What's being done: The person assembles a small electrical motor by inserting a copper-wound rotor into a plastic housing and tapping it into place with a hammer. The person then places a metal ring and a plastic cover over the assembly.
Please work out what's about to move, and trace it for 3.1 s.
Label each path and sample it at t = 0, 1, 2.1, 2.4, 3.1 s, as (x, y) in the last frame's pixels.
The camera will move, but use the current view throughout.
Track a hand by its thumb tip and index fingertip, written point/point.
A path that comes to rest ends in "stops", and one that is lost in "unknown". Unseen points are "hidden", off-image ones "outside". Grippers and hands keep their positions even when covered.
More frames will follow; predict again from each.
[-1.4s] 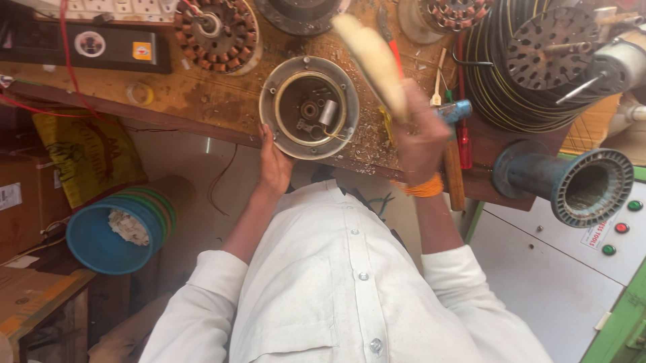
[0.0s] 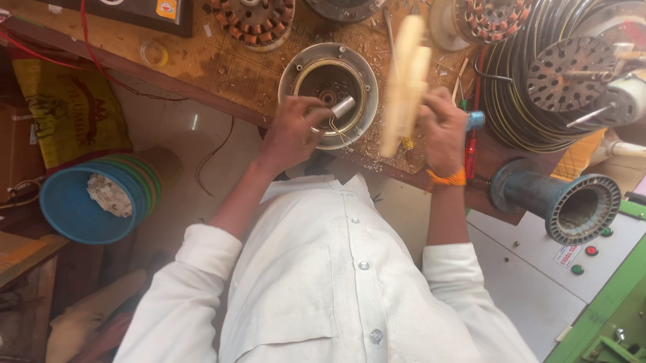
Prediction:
cream round plastic cover: (404, 85) (353, 107) (339, 103) (348, 100) (344, 98)
left hand: (318, 134)/(328, 117) (295, 109)/(294, 93) (306, 116)/(288, 86) (311, 101)/(302, 70) (306, 92)/(301, 67)
right hand: (417, 110)/(411, 104) (359, 119)/(363, 112) (340, 115)/(343, 110) (347, 113)/(350, 106) (344, 109)/(344, 102)

